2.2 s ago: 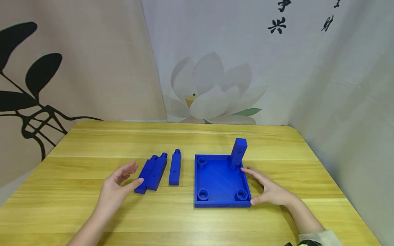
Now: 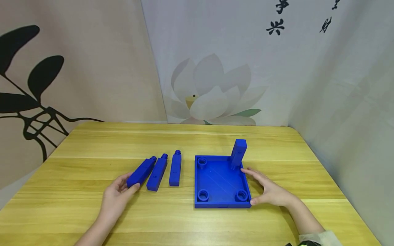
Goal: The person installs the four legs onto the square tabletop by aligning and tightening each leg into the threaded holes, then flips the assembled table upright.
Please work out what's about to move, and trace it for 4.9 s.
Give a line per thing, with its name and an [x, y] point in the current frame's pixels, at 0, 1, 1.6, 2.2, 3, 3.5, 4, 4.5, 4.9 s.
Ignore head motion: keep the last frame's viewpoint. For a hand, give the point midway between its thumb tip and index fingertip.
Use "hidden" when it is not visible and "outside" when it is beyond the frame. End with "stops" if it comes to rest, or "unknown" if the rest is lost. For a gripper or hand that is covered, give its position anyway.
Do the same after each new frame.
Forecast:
blue square table leg with threaded tip: [141, 173] [135, 169] [150, 169] [171, 167] [203, 165] [224, 167] [239, 172] [245, 176] [247, 181]
left hand: [133, 177] [124, 173] [139, 169] [164, 163] [199, 159] [222, 159] [237, 162] [245, 167] [249, 171]

